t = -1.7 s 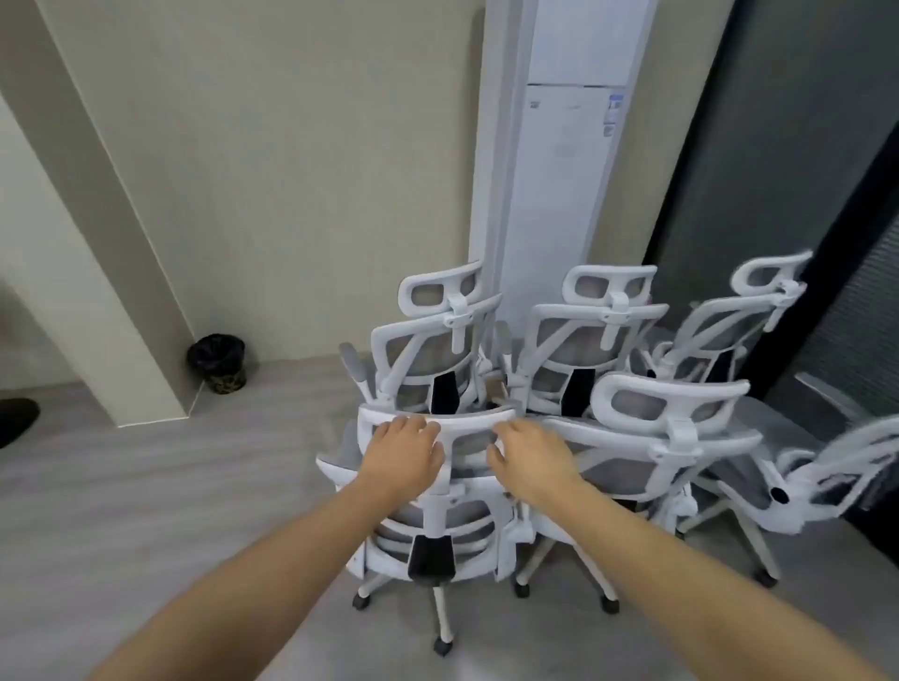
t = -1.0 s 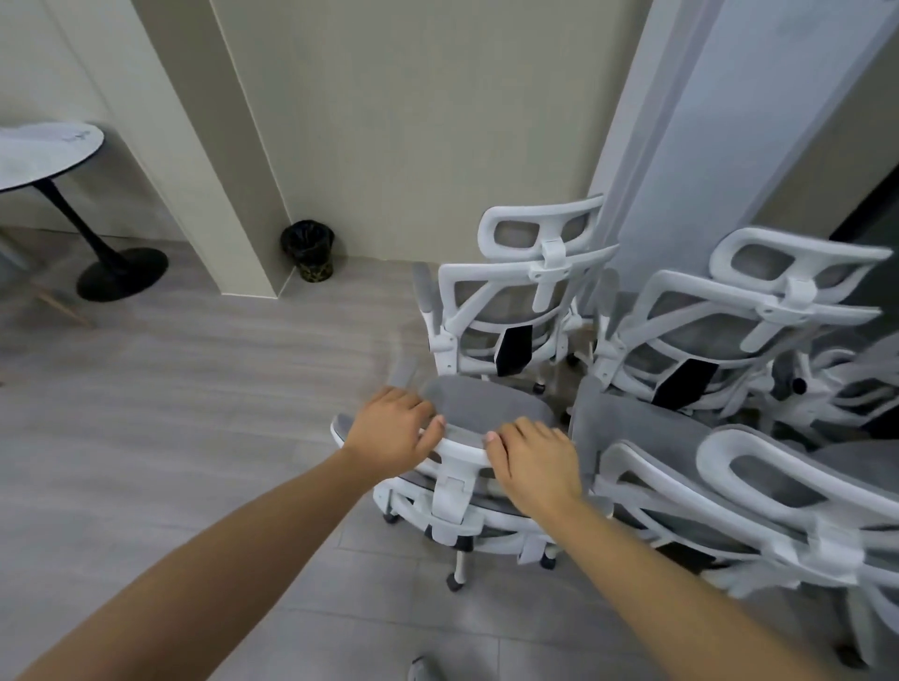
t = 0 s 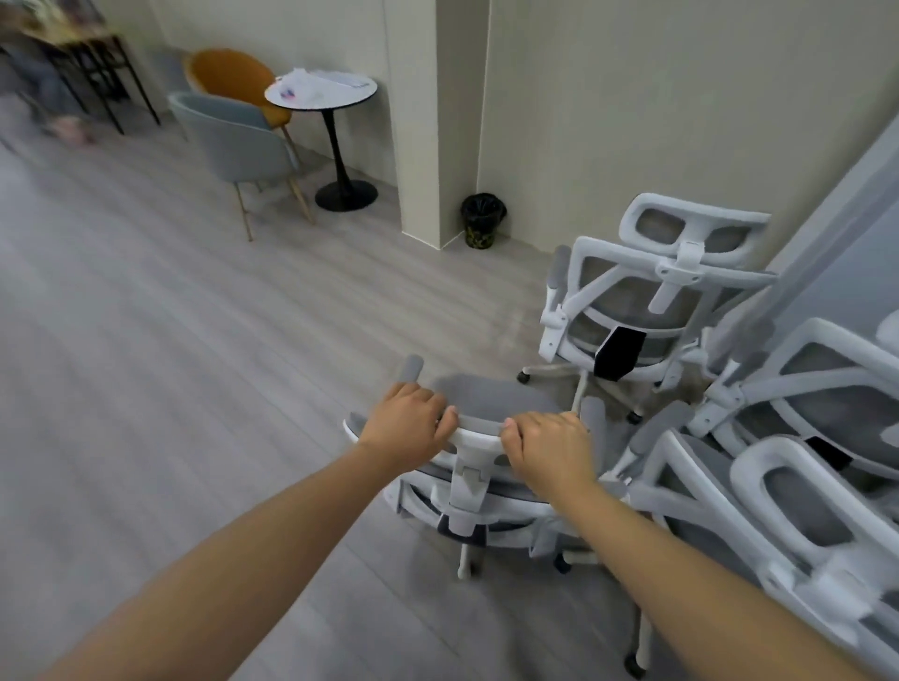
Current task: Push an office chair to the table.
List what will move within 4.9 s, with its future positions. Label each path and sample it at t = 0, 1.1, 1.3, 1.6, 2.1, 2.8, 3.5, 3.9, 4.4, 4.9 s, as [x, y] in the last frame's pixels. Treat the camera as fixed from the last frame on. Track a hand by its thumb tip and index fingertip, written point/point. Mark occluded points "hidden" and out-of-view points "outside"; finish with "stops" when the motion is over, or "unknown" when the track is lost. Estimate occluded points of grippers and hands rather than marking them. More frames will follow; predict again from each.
white office chair with gray mesh: [475, 475] outside outside hidden hidden hidden hidden hidden hidden hidden
left hand: [448, 408]/[430, 423] outside outside unknown
right hand: [515, 418]/[523, 443] outside outside unknown

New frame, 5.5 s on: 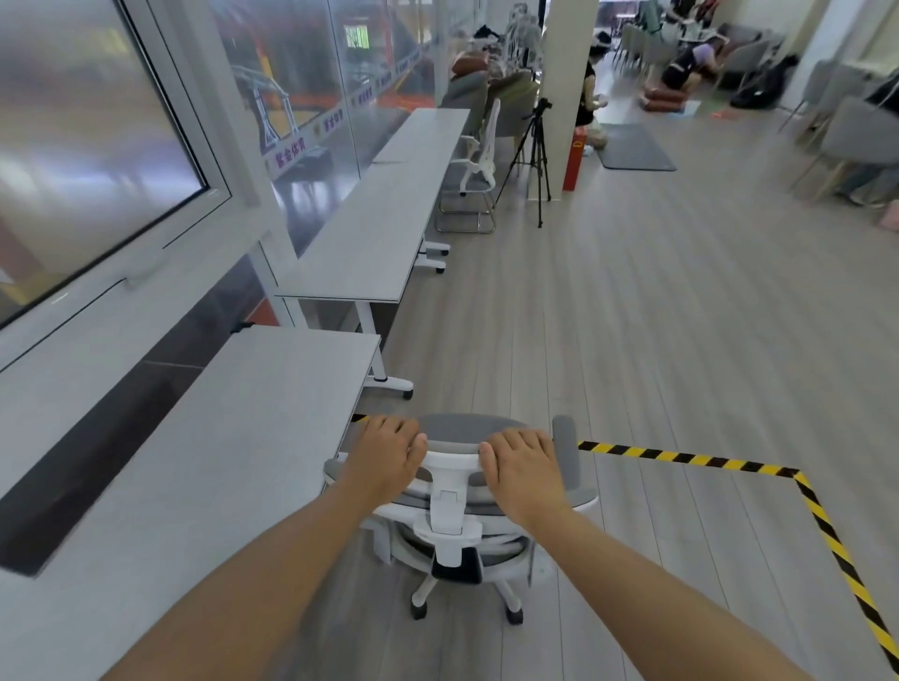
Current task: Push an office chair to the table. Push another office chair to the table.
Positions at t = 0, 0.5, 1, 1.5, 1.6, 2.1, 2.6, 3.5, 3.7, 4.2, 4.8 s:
white office chair with gray mesh: [454, 508] [443, 486] hidden hidden hidden hidden hidden hidden hidden hidden hidden
left hand: [416, 432]/[409, 443] [426, 412]/[422, 420] [638, 560]/[633, 537] unknown
right hand: [491, 444]/[495, 458] [487, 430]/[493, 433] [751, 669]/[771, 659] unknown

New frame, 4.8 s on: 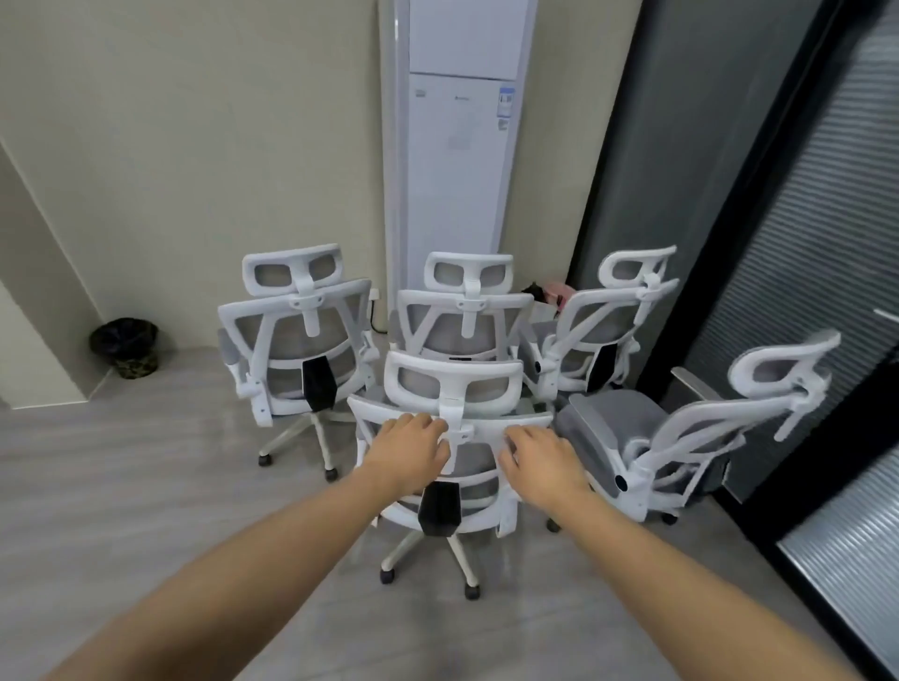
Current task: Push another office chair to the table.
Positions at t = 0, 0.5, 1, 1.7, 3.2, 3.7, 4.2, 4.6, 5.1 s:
white office chair with gray mesh: [449, 461] [446, 457] [450, 463] [461, 569] hidden hidden hidden hidden hidden
left hand: [441, 441]/[440, 432] [441, 357]/[438, 355] [445, 366]/[432, 381] [481, 499]/[466, 515] unknown
right hand: [508, 447]/[510, 442] [471, 355]/[473, 355] [480, 365]/[489, 385] [524, 476]/[537, 489] unknown

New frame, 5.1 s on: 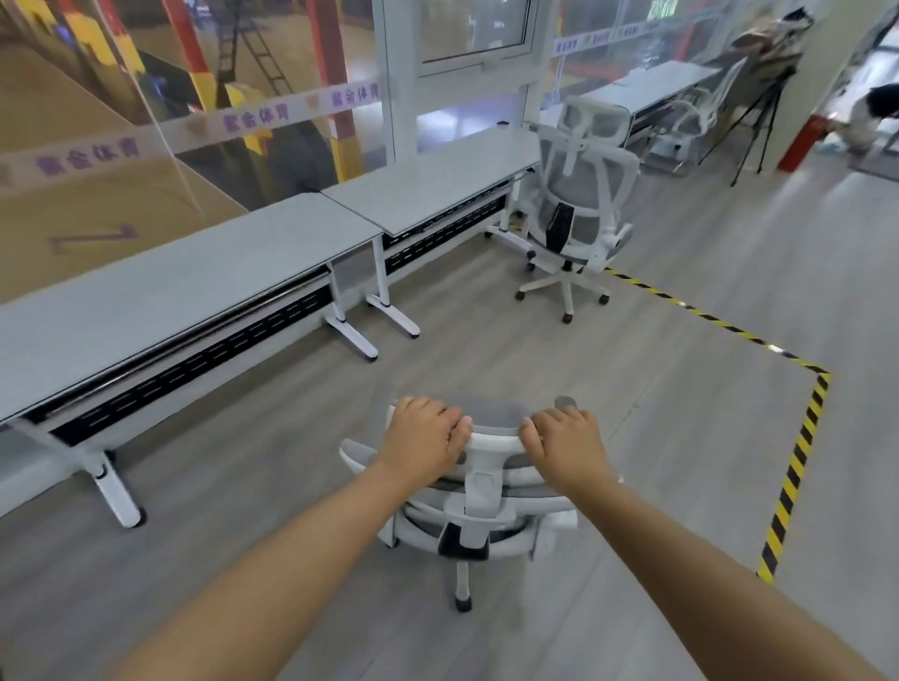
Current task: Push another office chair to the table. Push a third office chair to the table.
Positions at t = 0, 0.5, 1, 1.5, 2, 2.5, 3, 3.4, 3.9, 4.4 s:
white office chair with gray mesh: [475, 491] [439, 323] [402, 251] [385, 228] [379, 231] [491, 384] stops
left hand: [460, 416]/[448, 432] [424, 271]/[418, 285] [403, 211]/[398, 224] [391, 192]/[389, 203] [408, 193]/[403, 208] [459, 279]/[462, 286] outside unknown
right hand: [533, 422]/[544, 446] [474, 279]/[484, 298] [438, 221]/[443, 236] [418, 205]/[419, 223] [433, 208]/[437, 223] [483, 319]/[497, 332] outside unknown

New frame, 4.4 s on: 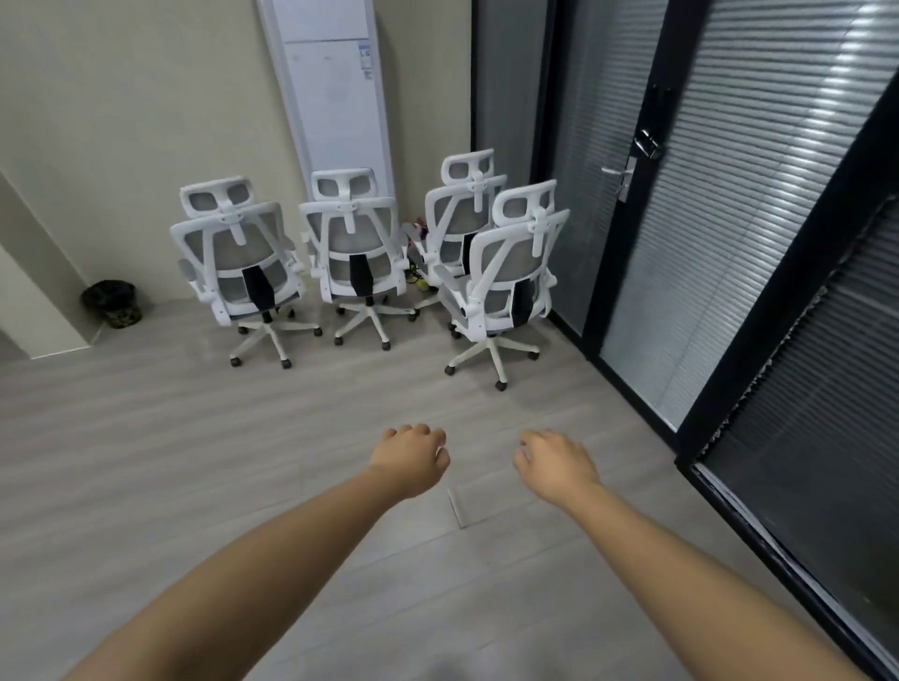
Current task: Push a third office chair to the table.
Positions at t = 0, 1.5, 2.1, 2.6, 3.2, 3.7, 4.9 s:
white office chair with gray mesh: [506, 278] [520, 255] [521, 260] [526, 268] [531, 314] [527, 374] outside
left hand: [442, 450]/[436, 446] [528, 184]/[522, 187] [527, 193]/[524, 198] [532, 197]/[530, 210] [535, 243]/[533, 259] [536, 306]/[538, 326] outside
right hand: [524, 450]/[528, 450] [555, 188]/[555, 193] [543, 185]/[550, 191] [546, 195]/[552, 205] [548, 235]/[556, 241] [532, 289]/[539, 292] outside

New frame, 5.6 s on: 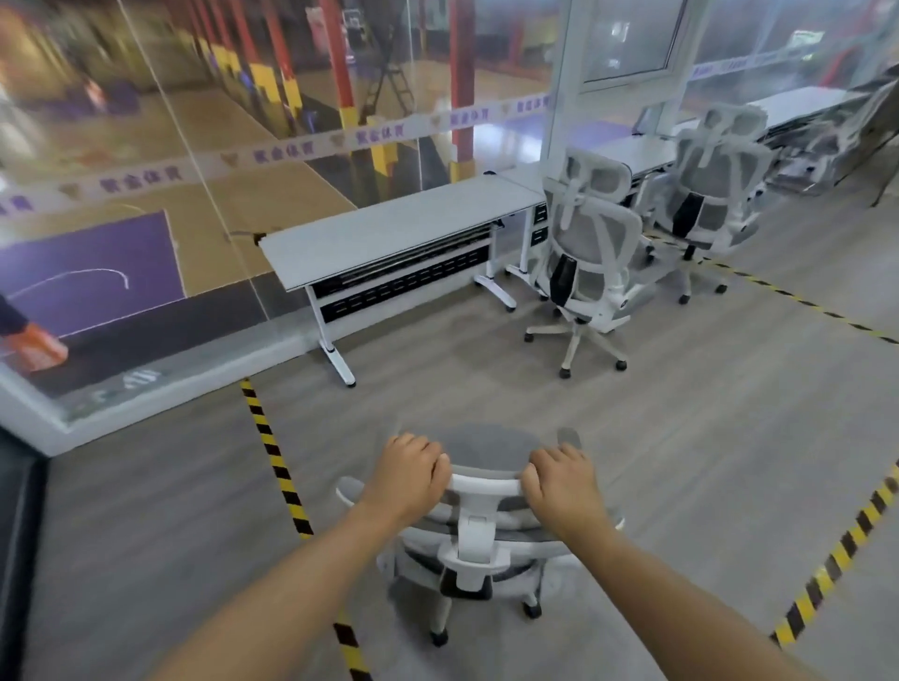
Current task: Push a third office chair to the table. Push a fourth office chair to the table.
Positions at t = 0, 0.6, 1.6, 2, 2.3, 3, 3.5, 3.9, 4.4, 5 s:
white office chair with gray mesh: [475, 527] [428, 422] [409, 347] [396, 344] [378, 345] [394, 342] [394, 342] hidden hidden hidden
left hand: [438, 449]/[431, 470] [374, 307]/[370, 323] [362, 225]/[356, 233] [341, 218]/[331, 230] [320, 218]/[314, 229] [337, 245]/[342, 253] [430, 445]/[441, 446] outside unknown
right hand: [536, 462]/[543, 483] [438, 309]/[446, 323] [411, 237]/[412, 248] [372, 235]/[369, 244] [343, 238]/[339, 248] [349, 261]/[360, 270] [431, 509]/[437, 529] outside unknown

